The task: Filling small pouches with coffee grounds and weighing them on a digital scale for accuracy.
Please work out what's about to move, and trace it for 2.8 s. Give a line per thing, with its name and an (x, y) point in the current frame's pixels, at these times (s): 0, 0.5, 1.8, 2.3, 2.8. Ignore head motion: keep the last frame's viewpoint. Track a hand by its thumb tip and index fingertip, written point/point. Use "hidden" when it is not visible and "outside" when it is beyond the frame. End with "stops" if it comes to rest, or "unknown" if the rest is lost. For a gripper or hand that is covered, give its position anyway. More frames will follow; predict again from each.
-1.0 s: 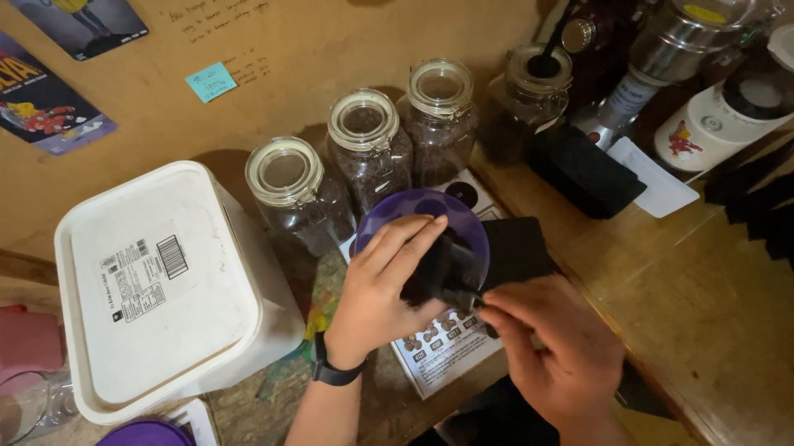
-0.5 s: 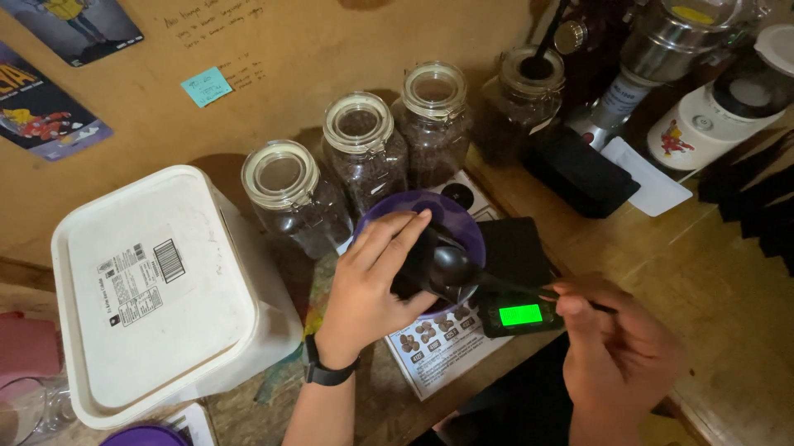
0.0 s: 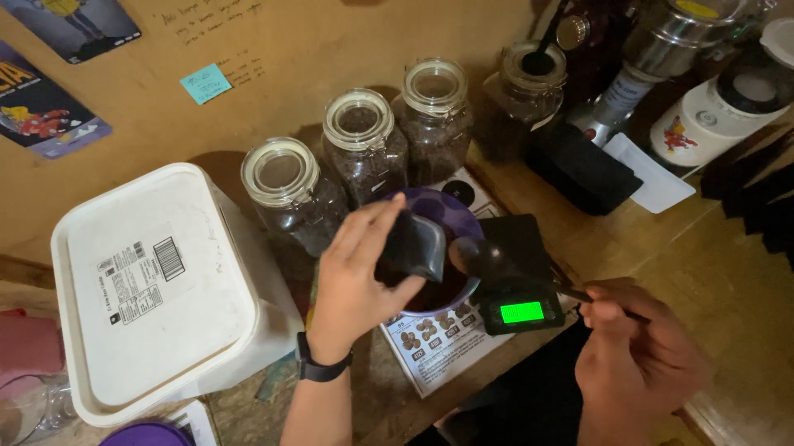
small black pouch: (412, 248) (394, 231) (559, 230) (526, 244) (527, 241)
dark metal spoon: (533, 279) (449, 265) (456, 264) stops
left hand: (419, 265)/(401, 200) (415, 249)/(376, 186) (478, 272)/(423, 195) (475, 266)/(436, 200) (460, 251)/(436, 206)
right hand: (601, 296)/(598, 295) (469, 299)/(471, 289) (526, 257)/(543, 258) (510, 271)/(534, 271) (580, 285)/(597, 269)

